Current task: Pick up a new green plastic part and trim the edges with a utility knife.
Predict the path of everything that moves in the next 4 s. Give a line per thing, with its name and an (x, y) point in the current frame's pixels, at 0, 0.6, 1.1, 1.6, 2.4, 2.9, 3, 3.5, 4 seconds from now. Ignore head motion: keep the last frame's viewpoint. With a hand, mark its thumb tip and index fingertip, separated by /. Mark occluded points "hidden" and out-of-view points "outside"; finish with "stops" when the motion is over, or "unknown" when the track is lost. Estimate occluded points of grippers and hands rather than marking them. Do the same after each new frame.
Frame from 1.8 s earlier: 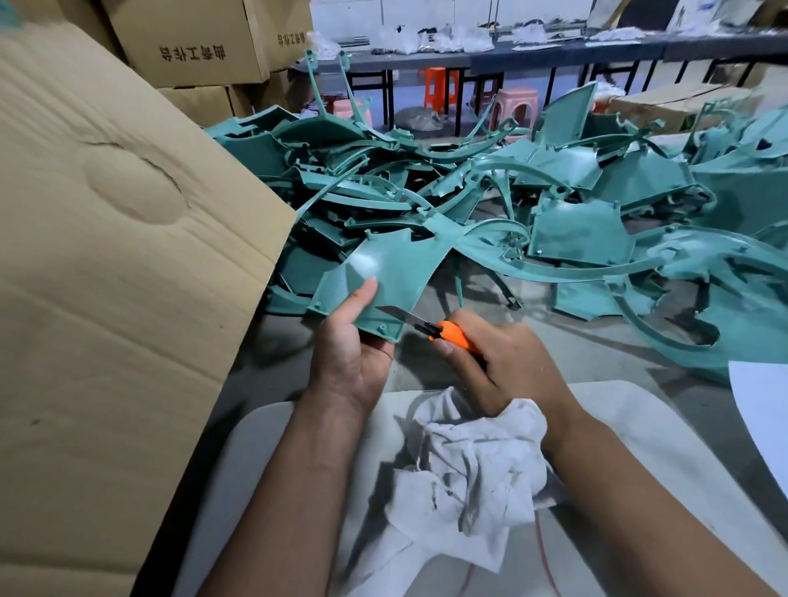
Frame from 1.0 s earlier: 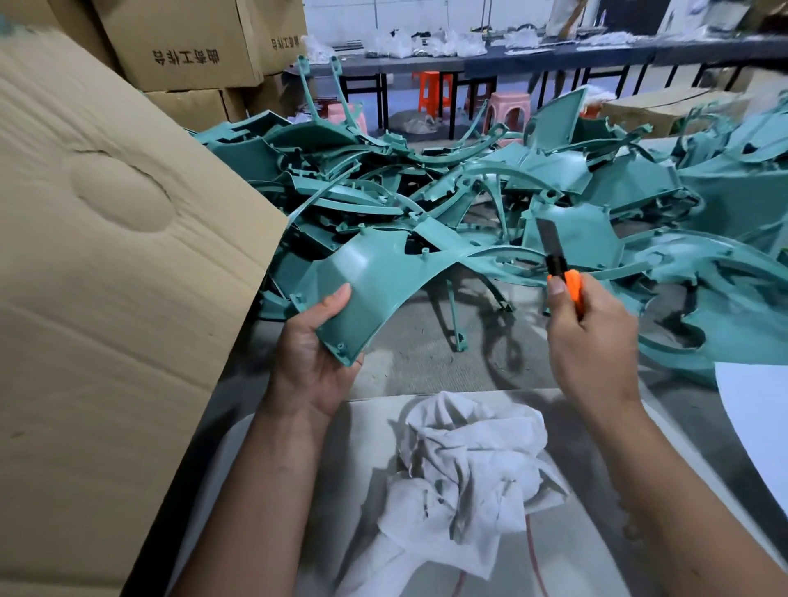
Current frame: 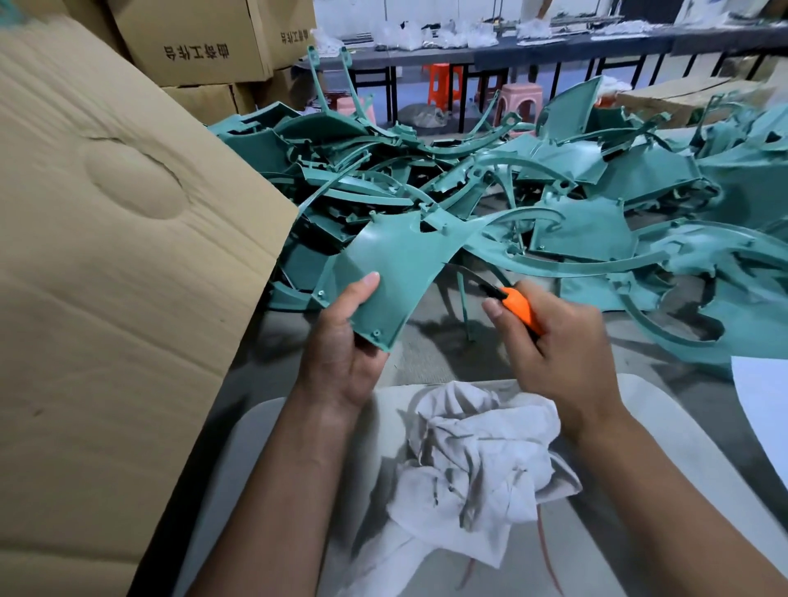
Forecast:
green plastic part: (396, 271) (366, 278) (391, 268) (397, 313) (360, 329) (379, 335) (377, 336) (369, 337) (353, 326)
orange utility knife: (518, 306) (604, 278) (571, 275) (493, 319) (498, 327) (483, 340) (482, 341) (526, 330) (551, 316)
left hand: (381, 279)/(383, 260) (343, 288)/(352, 257) (382, 303)/(377, 278) (368, 293)/(372, 300) (326, 303)/(339, 307) (348, 302)/(358, 314) (351, 302)/(357, 313) (339, 297)/(351, 314) (325, 296)/(334, 309)
right hand: (493, 300)/(511, 326) (589, 255)/(593, 314) (550, 262)/(551, 297) (475, 323)/(481, 335) (482, 328)/(490, 336) (463, 336)/(479, 354) (461, 336)/(479, 354) (514, 329)/(527, 353) (537, 312)/(552, 337)

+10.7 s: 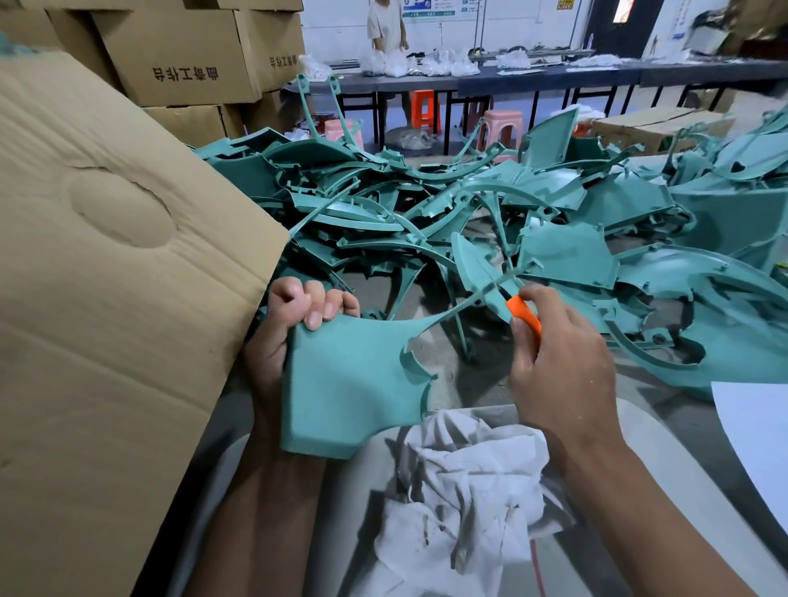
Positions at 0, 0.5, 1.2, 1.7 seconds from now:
green plastic part: (355, 379) (365, 378) (371, 383) (364, 388)
left hand: (323, 295)/(306, 298) (342, 326)/(320, 319) (346, 332)/(323, 323) (347, 334)/(325, 323)
right hand: (516, 320)/(521, 297) (510, 331)/(511, 302) (508, 322)/(509, 295) (503, 325)/(504, 302)

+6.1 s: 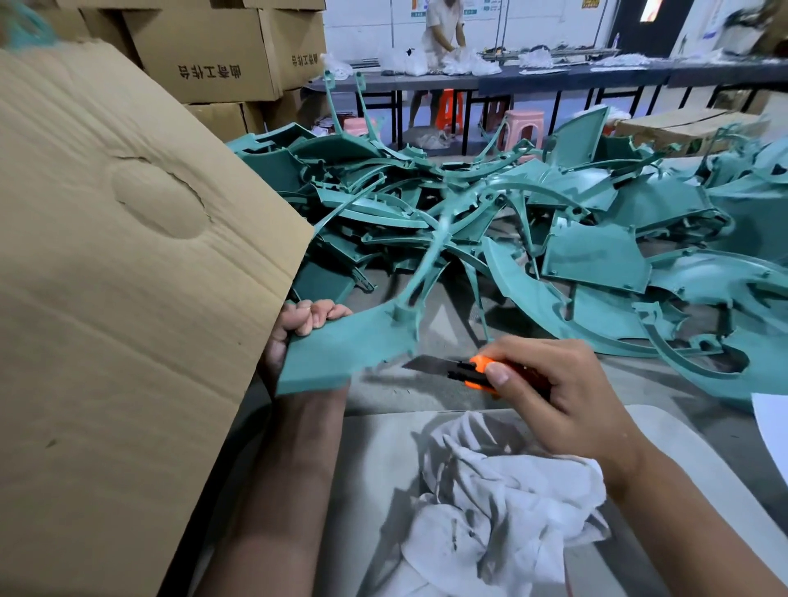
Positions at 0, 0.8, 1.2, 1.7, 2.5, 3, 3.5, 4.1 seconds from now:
green plastic part: (357, 345) (503, 334) (488, 312) (436, 290) (488, 291) (475, 289) (458, 285) (470, 274)
orange utility knife: (490, 375) (602, 341) (573, 298) (563, 321) (527, 330) (575, 306) (559, 309) (507, 340)
left hand: (311, 313)/(305, 330) (439, 375)/(476, 322) (463, 316)/(473, 318) (400, 287)/(391, 259) (456, 311)/(480, 295) (453, 305)/(464, 297) (437, 302)/(451, 283) (420, 317)/(448, 284)
right hand: (487, 355)/(476, 372) (621, 276)/(565, 303) (562, 293)/(554, 295) (568, 312)/(547, 334) (523, 321)/(530, 356) (569, 296)/(577, 334) (549, 300)/(560, 338) (495, 334)/(515, 365)

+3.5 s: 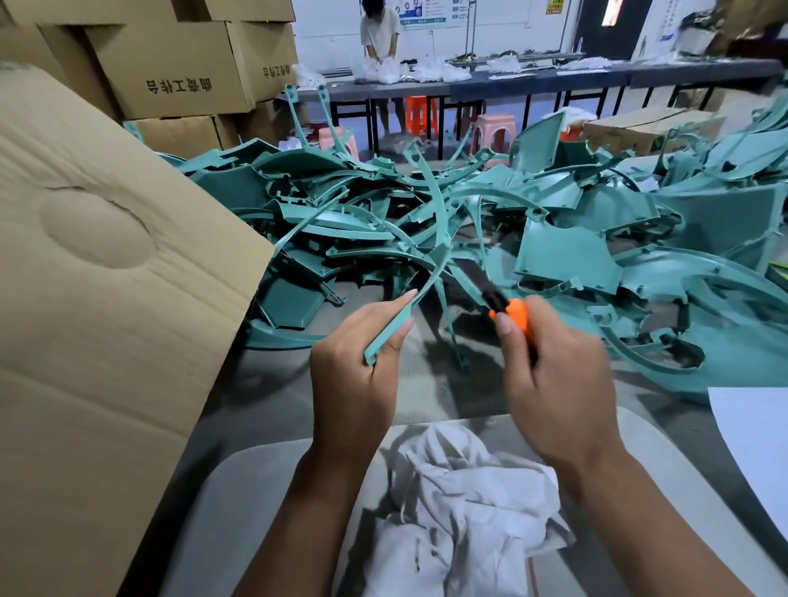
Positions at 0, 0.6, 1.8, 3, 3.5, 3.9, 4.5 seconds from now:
green plastic part: (416, 299) (428, 287) (427, 310) (402, 270) (397, 269) (391, 279) (402, 279)
orange utility knife: (515, 318) (464, 353) (510, 329) (534, 327) (450, 381) (508, 337) (501, 342)
left hand: (396, 317)/(409, 297) (382, 332)/(406, 298) (407, 321)/(407, 307) (377, 312)/(383, 294) (378, 302)/(380, 296) (372, 311)/(374, 306) (379, 315)/(383, 301)
right hand: (505, 310)/(517, 347) (452, 347)/(473, 377) (492, 322)/(505, 354) (500, 310)/(509, 338) (425, 380)/(451, 395) (481, 326)/(504, 368) (483, 327)/(499, 359)

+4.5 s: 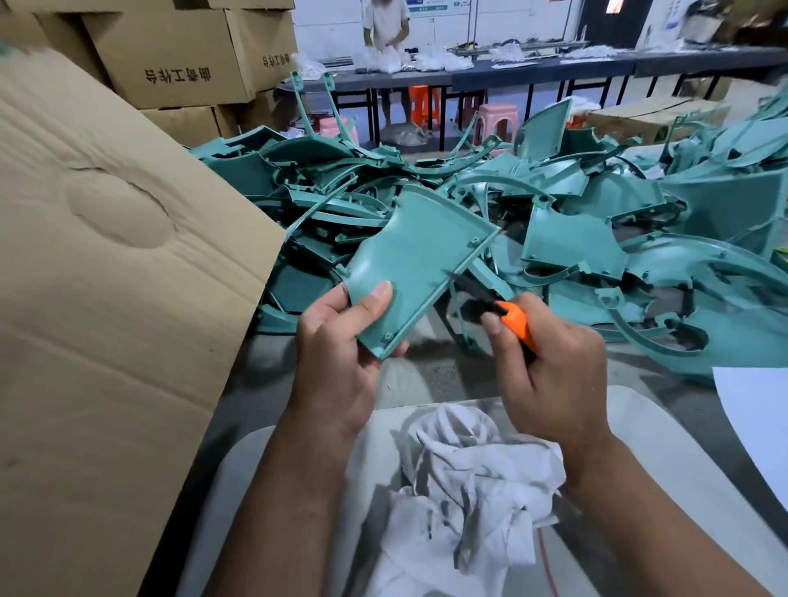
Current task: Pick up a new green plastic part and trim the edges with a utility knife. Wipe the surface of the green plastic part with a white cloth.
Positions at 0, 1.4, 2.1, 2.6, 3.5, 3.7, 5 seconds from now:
green plastic part: (416, 261) (419, 273) (370, 248) (341, 252) (435, 258) (445, 250) (444, 268)
orange utility knife: (513, 322) (491, 343) (503, 333) (497, 376) stops
white cloth: (468, 499) (468, 499) (468, 499) (462, 544) (487, 327) (492, 325) (512, 311)
left hand: (394, 296)/(397, 284) (389, 302)/(397, 286) (349, 295)/(361, 261) (331, 287)/(323, 258) (445, 317)/(435, 286) (446, 314)/(444, 281) (436, 302)/(424, 277)
right hand: (496, 307)/(510, 340) (471, 330)/(482, 351) (468, 334)/(503, 348) (442, 543)/(395, 474) (462, 325)/(466, 324) (466, 322)/(472, 331) (486, 301)/(491, 303)

